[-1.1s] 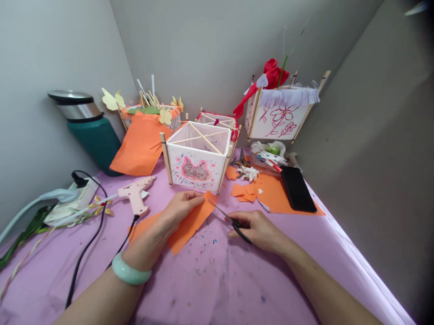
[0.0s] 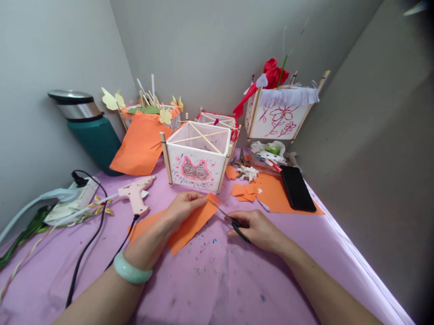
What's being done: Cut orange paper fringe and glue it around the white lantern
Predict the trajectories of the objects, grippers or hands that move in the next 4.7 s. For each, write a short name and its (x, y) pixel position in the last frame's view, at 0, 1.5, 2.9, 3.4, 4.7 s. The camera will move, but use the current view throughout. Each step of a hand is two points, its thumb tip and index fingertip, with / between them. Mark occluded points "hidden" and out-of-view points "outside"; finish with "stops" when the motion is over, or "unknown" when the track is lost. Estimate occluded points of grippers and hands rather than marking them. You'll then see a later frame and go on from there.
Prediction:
left hand: (211, 200)/(209, 205) (206, 196)/(203, 201) (210, 199)/(208, 204) (212, 199)/(209, 204) (205, 194)/(203, 197)

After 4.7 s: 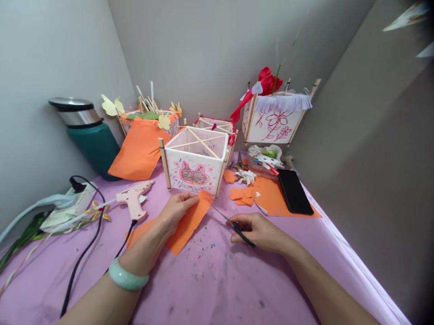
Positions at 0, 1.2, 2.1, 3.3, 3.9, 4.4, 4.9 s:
left hand: (203, 199)/(201, 202) (206, 202)/(203, 206) (210, 205)/(207, 208) (209, 204)/(207, 207) (210, 205)/(209, 209) (209, 204)/(207, 207) (207, 203)/(203, 206)

